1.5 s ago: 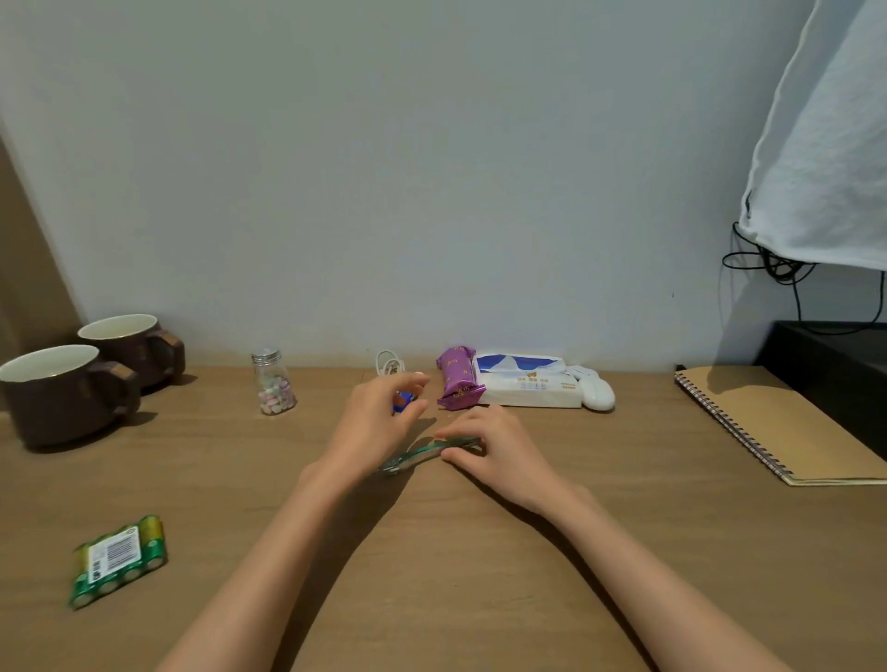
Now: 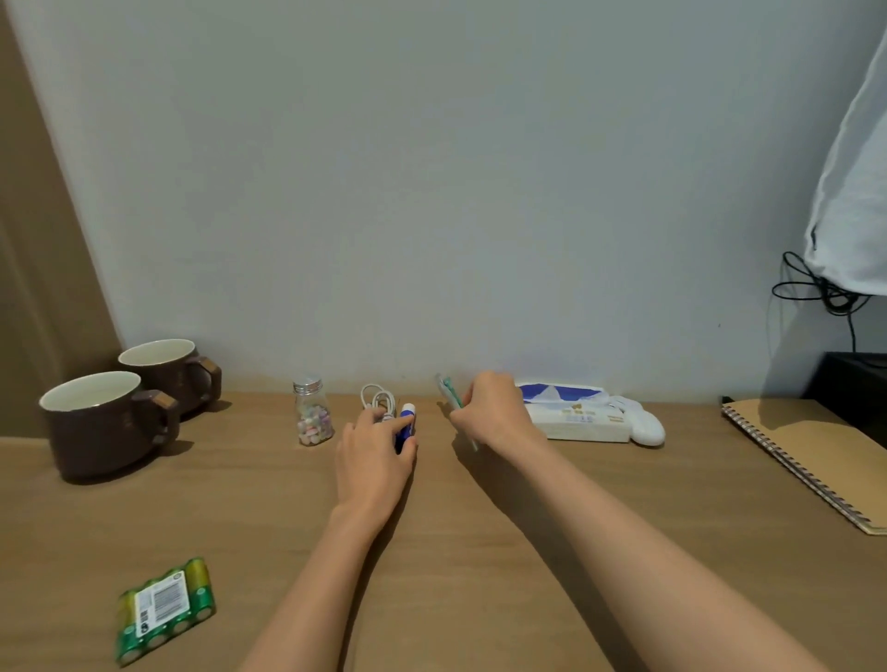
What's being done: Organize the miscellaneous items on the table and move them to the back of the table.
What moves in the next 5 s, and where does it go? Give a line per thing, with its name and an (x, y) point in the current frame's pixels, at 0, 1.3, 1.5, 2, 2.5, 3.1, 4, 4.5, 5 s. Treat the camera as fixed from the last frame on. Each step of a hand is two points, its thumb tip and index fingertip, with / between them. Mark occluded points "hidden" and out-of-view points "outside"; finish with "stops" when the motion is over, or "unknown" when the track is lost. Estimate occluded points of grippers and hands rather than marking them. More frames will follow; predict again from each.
blue glue stick with white end: (405, 427) (448, 417) (460, 419) (476, 418) stops
thin teal pen: (455, 402) (468, 398) (487, 417) stops
green battery pack: (165, 610) (165, 610) (165, 610) (165, 610) (165, 610) (165, 610) (144, 615) (285, 560) (563, 468)
small glass jar of beads: (312, 412) (312, 412) (312, 412) (312, 412) (312, 412) (312, 412) (318, 408) (501, 425) (649, 442)
coiled white cable: (377, 402) (377, 402) (377, 402) (445, 395) (442, 400) (445, 414) stops
left hand: (411, 431)/(405, 405) (457, 431)/(442, 396) (469, 434)/(453, 397) (482, 427)/(468, 393) (476, 426)/(463, 393) (256, 563)/(240, 485) (206, 620)/(187, 553) (326, 571)/(303, 508) (590, 479)/(554, 440)
right hand: (455, 416)/(463, 410) (469, 430)/(470, 411) (513, 409)/(497, 386) (632, 413)/(630, 401) (627, 407)/(621, 388) (384, 497)/(375, 458) (295, 429)/(322, 403) (478, 447)/(493, 419) (633, 452)/(650, 424)

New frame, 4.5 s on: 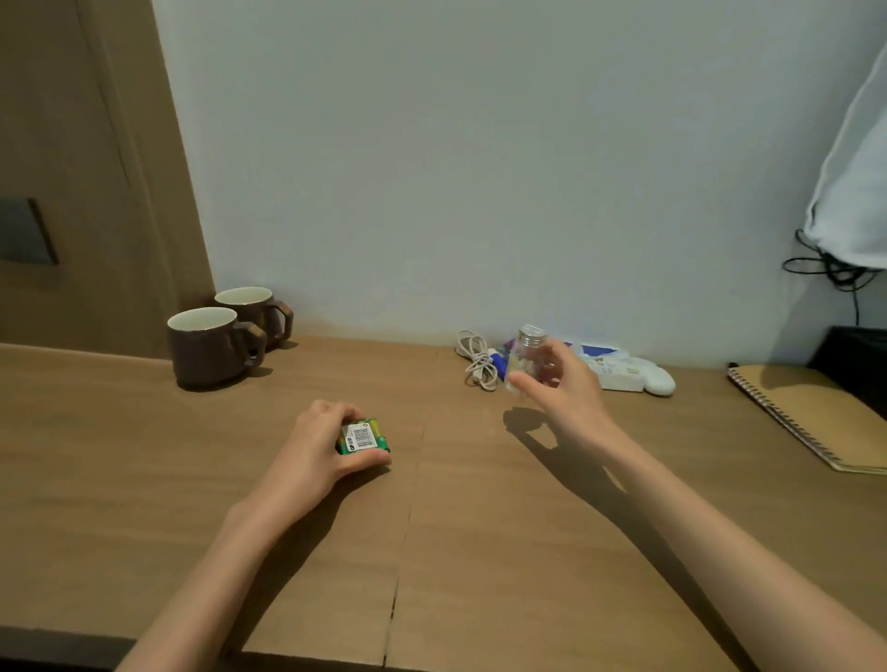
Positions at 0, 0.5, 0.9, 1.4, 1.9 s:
green battery pack: (362, 438) (574, 396) (595, 397) (583, 388) (584, 390)
small glass jar of beads: (527, 359) (652, 387) (633, 379) (607, 371) (611, 372)
left hand: (389, 453)/(368, 412) (598, 409)/(570, 380) (616, 408)/(590, 380) (591, 399)/(578, 389) (579, 396)/(584, 381)
right hand: (507, 374)/(520, 354) (637, 393)/(655, 373) (620, 392)/(636, 370) (613, 387)/(619, 373) (610, 395)/(619, 382)

